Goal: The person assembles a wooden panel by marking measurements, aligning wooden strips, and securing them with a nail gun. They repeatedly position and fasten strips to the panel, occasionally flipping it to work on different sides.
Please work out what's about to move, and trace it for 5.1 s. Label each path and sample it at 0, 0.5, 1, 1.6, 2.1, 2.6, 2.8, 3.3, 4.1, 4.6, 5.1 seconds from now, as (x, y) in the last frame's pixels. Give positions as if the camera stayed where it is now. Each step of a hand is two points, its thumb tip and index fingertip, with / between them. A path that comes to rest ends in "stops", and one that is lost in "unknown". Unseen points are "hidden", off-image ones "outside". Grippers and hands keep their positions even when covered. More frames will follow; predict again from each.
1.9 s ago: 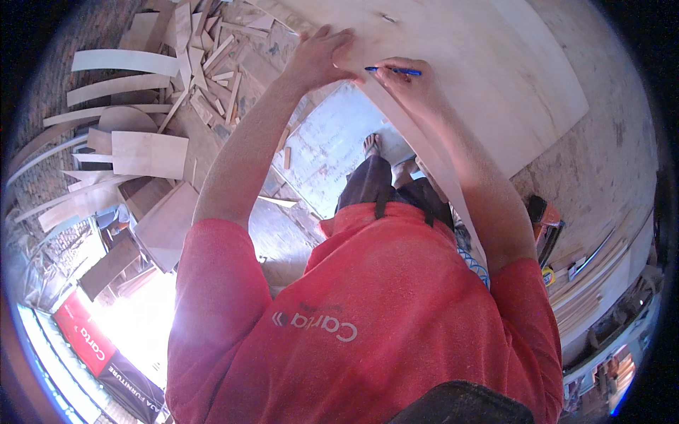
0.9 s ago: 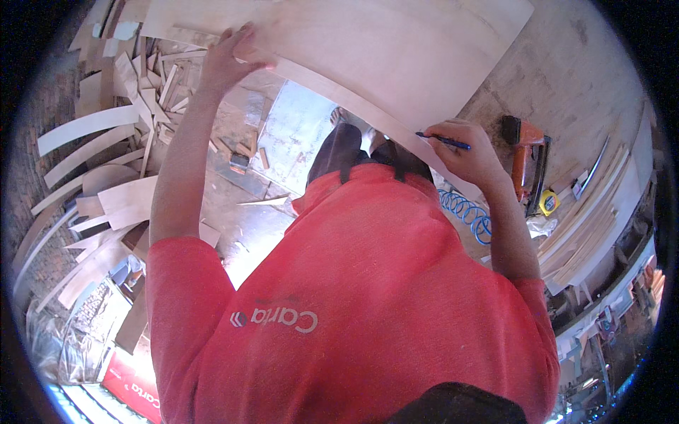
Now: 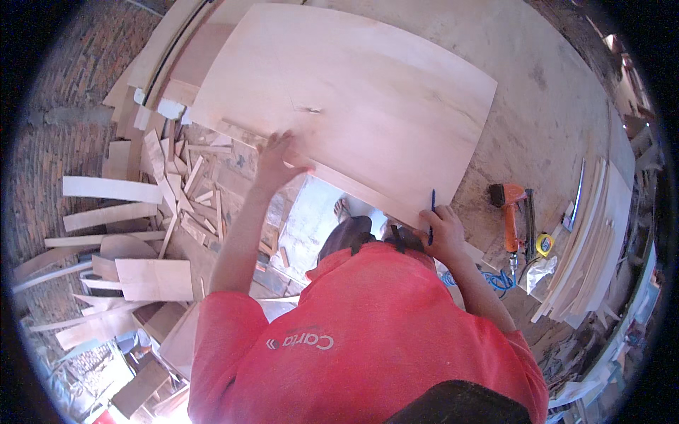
framed plywood panel: (345, 101) (345, 101) (351, 108) (347, 112) (344, 105) (321, 136) (318, 156) (362, 155) (384, 88) (382, 75) (367, 90)
long thin wooden guide strip: (355, 189) (451, 131) (558, 157) (559, 146) stops
blue pen: (432, 216) (475, 242) (545, 251) (506, 97) (489, 88) (467, 150) (463, 199) (458, 279) (391, 237) (373, 214) (420, 217)
left hand: (307, 169)/(290, 133) (307, 187)/(306, 194) (364, 200)/(365, 206) (373, 196)/(377, 199) (372, 200)/(372, 200) (306, 231)/(316, 230) (286, 248)/(298, 247) (292, 231)/(285, 229) (270, 202)/(269, 206) (322, 197)/(334, 201) (331, 197)/(342, 196)
right hand: (419, 232)/(425, 213) (457, 230)/(468, 223) (538, 237)/(550, 239) (497, 99)/(504, 86) (470, 90)/(476, 78) (453, 153)/(464, 143) (447, 202)/(459, 195) (449, 273)/(457, 272) (376, 235)/(381, 238) (366, 221)/(370, 220) (408, 218)/(410, 212)

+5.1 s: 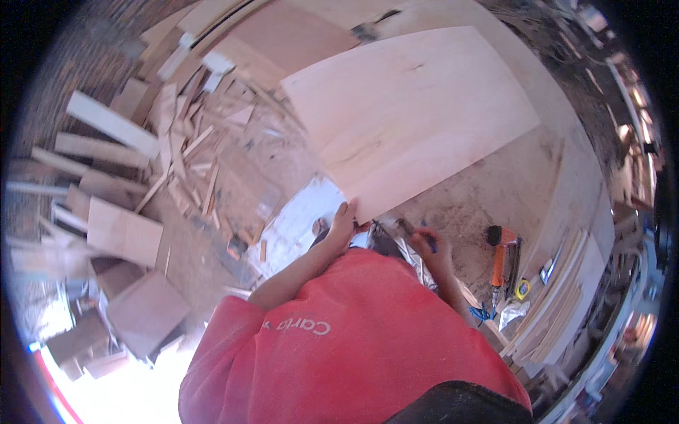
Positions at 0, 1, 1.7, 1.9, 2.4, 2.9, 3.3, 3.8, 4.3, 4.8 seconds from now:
framed plywood panel: (408, 117) (402, 97) (384, 107) (396, 114) (405, 115) (410, 119) (400, 128) (408, 128) (398, 117) (408, 120)
long thin wooden guide strip: (552, 201) (552, 201) (552, 201) (552, 201) (552, 201) (552, 201) (552, 201) (552, 201) (548, 200) (523, 260)
blue pen: (426, 237) (458, 164) (463, 135) (473, 124) (444, 92) (441, 102) (488, 129) (520, 229) (526, 258) (534, 245)
left hand: (352, 199)/(359, 202) (305, 144)/(323, 152) (209, 165)/(228, 173) (207, 167)/(228, 175) (210, 180)/(229, 185) (212, 185)/(231, 188) (248, 204)/(264, 208) (286, 205)/(300, 209) (283, 204)/(292, 209) (283, 173)/(263, 164)
right hand: (416, 236)/(418, 232) (433, 153)/(428, 149) (441, 154)/(449, 107) (448, 133)/(446, 100) (423, 116)/(423, 120) (420, 128)/(422, 131) (462, 130)/(458, 130) (520, 215)/(519, 212) (523, 250)/(527, 256) (529, 231)/(533, 234)

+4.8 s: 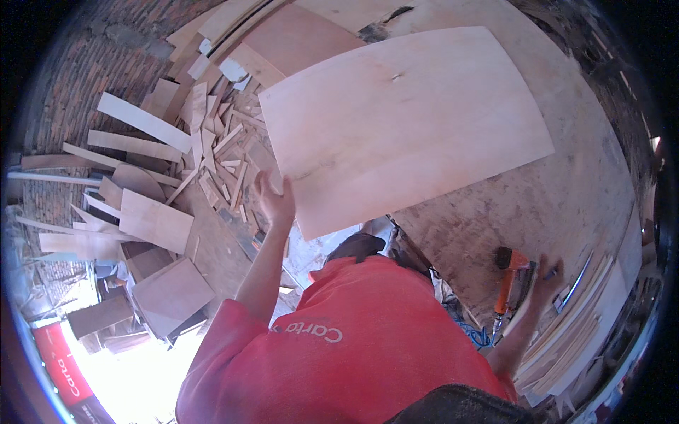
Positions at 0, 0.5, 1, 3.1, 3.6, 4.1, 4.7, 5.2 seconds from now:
long thin wooden guide strip: (525, 297) (391, 150) (409, 156) (402, 122) (411, 145) (395, 144) (382, 115) (403, 153)
blue pen: (551, 275) (430, 220) (430, 239) (433, 228) (432, 228) (463, 210) (381, 60) (440, 141)
left hand: (289, 177)/(270, 168) (380, 117)/(349, 93) (387, 115)/(360, 85) (388, 117)/(360, 87) (391, 128)/(361, 86) (383, 147)/(364, 94) (394, 145)/(373, 91) (384, 140)/(368, 85)
right hand: (547, 258)/(552, 261) (417, 216)/(432, 202) (416, 231)/(422, 224) (423, 219)/(426, 211) (423, 218)/(426, 210) (450, 191)/(448, 185) (370, 59)/(371, 60) (432, 136)/(429, 129)

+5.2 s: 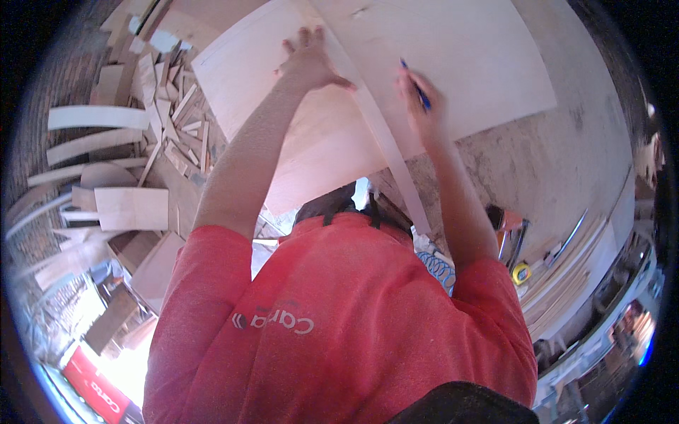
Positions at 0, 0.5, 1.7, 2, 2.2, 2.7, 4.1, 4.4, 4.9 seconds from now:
long thin wooden guide strip: (369, 108) (369, 120) (347, 69) (347, 69) (346, 69) (339, 60) (360, 95) (348, 74) (585, 147)
blue pen: (416, 86) (432, 213) (349, 7) outside outside (385, 94) (427, 155) (423, 177) (565, 192)
left hand: (346, 85)/(319, 24) (316, 70)/(290, 16) (352, 93)/(319, 29) unknown
right hand: (405, 80)/(400, 70) (419, 212)/(428, 198) (345, 11)/(346, 9) outside (322, 2)/(325, 1) (360, 116)/(376, 86) (413, 148)/(414, 148) (407, 181)/(419, 165) (558, 177)/(564, 181)

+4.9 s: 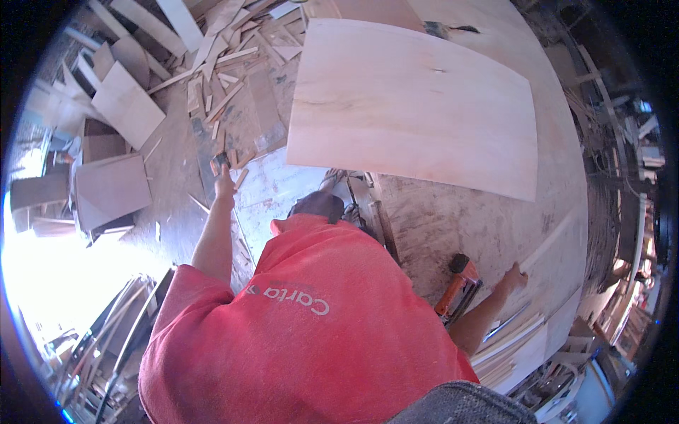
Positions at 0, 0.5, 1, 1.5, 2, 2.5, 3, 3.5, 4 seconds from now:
framed plywood panel: (416, 111) (416, 111) (416, 111) (404, 113) (427, 82) (575, 92) (600, 77) (609, 116) (618, 136)
long thin wooden guide strip: (546, 244) (540, 242) (532, 246) stops
blue pen: (518, 277) (510, 281) (501, 285) stops
left hand: (226, 162)/(230, 173) (256, 140)/(269, 151) (272, 70)/(277, 86) (320, 45)/(323, 53) outside unknown
right hand: (514, 263)/(518, 270) (503, 255)/(515, 265) (397, 205)/(424, 196) (336, 172)/(367, 183) (363, 159)/(417, 158) (478, 303)/(495, 300) (370, 288)/(378, 285) (368, 280)/(376, 279) (313, 266)/(322, 268)

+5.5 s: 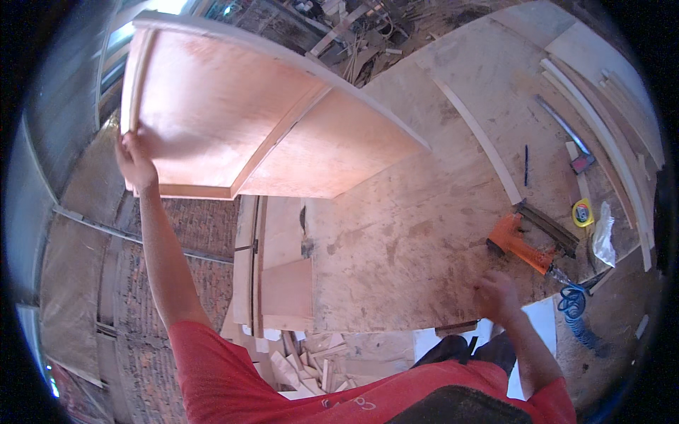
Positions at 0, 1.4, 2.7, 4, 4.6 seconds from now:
framed plywood panel: (265, 127) (280, 129) (224, 167) (337, 50) (387, 10)
left hand: (128, 135)/(122, 129) (142, 96)/(146, 88) (238, 225)/(223, 228) (295, 124)/(285, 125) (294, 137)/(280, 129)
right hand: (477, 294)/(475, 288) (481, 294)/(482, 283) (153, 112)/(128, 97) unknown

